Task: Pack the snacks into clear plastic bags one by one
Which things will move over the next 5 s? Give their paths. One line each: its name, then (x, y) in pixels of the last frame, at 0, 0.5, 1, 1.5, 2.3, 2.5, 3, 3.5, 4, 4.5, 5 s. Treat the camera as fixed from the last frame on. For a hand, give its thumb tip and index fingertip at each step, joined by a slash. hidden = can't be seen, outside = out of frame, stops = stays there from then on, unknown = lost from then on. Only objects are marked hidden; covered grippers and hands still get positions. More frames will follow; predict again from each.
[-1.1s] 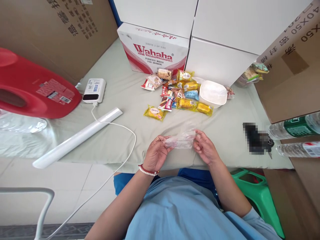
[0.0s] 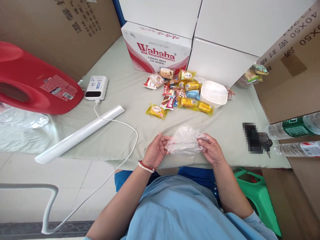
clear plastic bag: (185, 141) (179, 136) (182, 145) (184, 140) (181, 145) (182, 146) (185, 147) (184, 150) (177, 144) (183, 150) (182, 150)
left hand: (165, 133)/(171, 140) (174, 135)/(170, 138) (169, 137)/(165, 138) (161, 136)/(159, 139) (162, 138)/(163, 141) (167, 141)/(166, 143) (166, 146)/(169, 146) (167, 140)/(166, 144) (159, 135)/(157, 138) (153, 134)/(152, 137) (180, 138)/(181, 129)
right hand: (198, 141)/(199, 140) (188, 147)/(188, 142) (199, 139)/(200, 139) (205, 135)/(204, 134) (170, 128)/(168, 127) (168, 132)/(162, 126) (166, 134)/(164, 134) (168, 136)/(167, 138) (187, 144)/(182, 144) (196, 172)/(197, 181) (191, 136)/(196, 127)

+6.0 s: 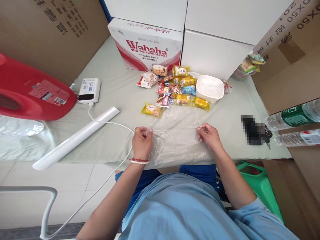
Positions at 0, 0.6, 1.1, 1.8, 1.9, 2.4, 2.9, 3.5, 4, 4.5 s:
clear plastic bag: (176, 137) (183, 136) (178, 137) stops
red and white snack packet: (163, 100) (163, 100) (170, 113) (178, 131) (178, 130) (179, 131) (183, 131) hidden hidden hidden
blue snack packet: (172, 100) (172, 100) (172, 100) (172, 100) (172, 100) (172, 100) (176, 112) (181, 130) stops
left hand: (151, 129)/(147, 129) (165, 135)/(164, 125) (166, 136)/(165, 125) (166, 136)/(165, 125) (166, 136)/(165, 125) (166, 136)/(165, 125) (166, 136)/(165, 124) (166, 136)/(165, 125) (165, 136)/(166, 125) (159, 139)/(158, 123)
right hand: (197, 128)/(199, 130) (209, 130)/(210, 130) unknown

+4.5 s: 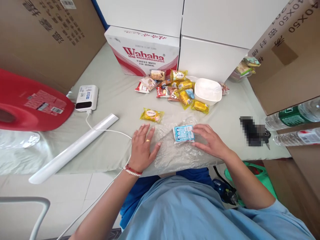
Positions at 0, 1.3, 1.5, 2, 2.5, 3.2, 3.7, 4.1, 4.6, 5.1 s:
clear plastic bag: (179, 141) (184, 135) (183, 134) (184, 132) (181, 133) (182, 136) (191, 132) (193, 133) (185, 132) (180, 134)
left hand: (160, 145)/(158, 129) (157, 134)/(156, 138) (153, 129)/(151, 130) (182, 139)/(188, 133) (184, 139)/(188, 135) (162, 132)/(159, 136) (181, 133)/(182, 135) (186, 141)/(188, 136) (188, 143)/(189, 137) (175, 135)/(173, 137)
right hand: (192, 145)/(189, 133) (205, 129)/(206, 131) (202, 124)/(202, 126) (182, 117)/(180, 111) (182, 124)/(181, 125) (182, 141)/(173, 143) (186, 144)/(178, 146) (203, 124)/(205, 119) (192, 128)/(191, 129) (183, 128)/(182, 131)

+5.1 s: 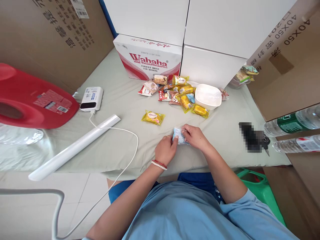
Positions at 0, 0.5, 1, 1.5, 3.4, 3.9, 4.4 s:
clear plastic bag: (180, 136) (199, 142) (237, 96) (231, 88) (228, 88) hidden hidden
red and white snack packet: hidden (198, 142) (237, 97) (230, 87) hidden hidden hidden
blue snack packet: (179, 136) (199, 140) (235, 99) (229, 91) hidden hidden hidden
plastic-wrapped red snack bundle: (225, 95) (225, 95) (225, 95) (225, 95) (235, 83) hidden hidden
left hand: (175, 137)/(173, 139) (204, 159)/(206, 157) (159, 160)/(165, 154) (159, 159)/(165, 154) unknown
right hand: (183, 131)/(182, 134) (205, 143)/(202, 142) (244, 96)/(243, 96) (233, 88)/(236, 88) (228, 86)/(241, 80) (231, 82)/(242, 76) (220, 74)/(219, 75)

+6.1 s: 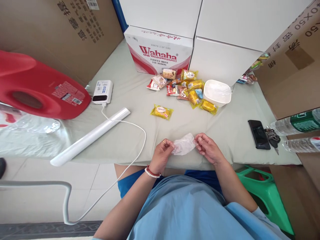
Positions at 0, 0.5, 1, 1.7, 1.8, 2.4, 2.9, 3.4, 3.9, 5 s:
clear plastic bag: (183, 145) (190, 146) (187, 142) (188, 136) (188, 132) (188, 134) (184, 142) (182, 134) (187, 139) (189, 138)
left hand: (176, 145)/(172, 147) (182, 143)/(182, 144) (177, 137)/(179, 137) (177, 136)/(182, 135) (175, 136)/(181, 133) (161, 130)/(167, 129) (157, 124)/(173, 136) (154, 130)/(154, 134) (177, 153)/(181, 137) (174, 135)/(175, 130)
right hand: (198, 138)/(196, 140) (196, 141)/(196, 139) (202, 141)/(201, 140) (181, 149)/(180, 146) (186, 145)/(184, 146) (228, 138)/(226, 140) (178, 129)/(174, 132) (212, 146)/(206, 143) (191, 153)/(188, 139) (209, 138)/(209, 145)

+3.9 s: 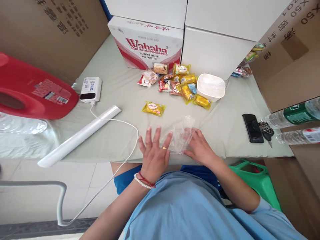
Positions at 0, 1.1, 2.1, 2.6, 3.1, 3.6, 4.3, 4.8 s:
brown snack packet: (176, 89) (176, 89) (176, 89) (176, 89) (176, 89) (179, 83) (178, 131) (183, 132)
left hand: (169, 149)/(171, 134) (165, 132)/(167, 126) (169, 136)/(167, 122) (166, 135)/(163, 121) (167, 136)/(164, 122) unknown
right hand: (184, 149)/(181, 136) (202, 133)/(203, 140) (189, 137)/(184, 131) unknown

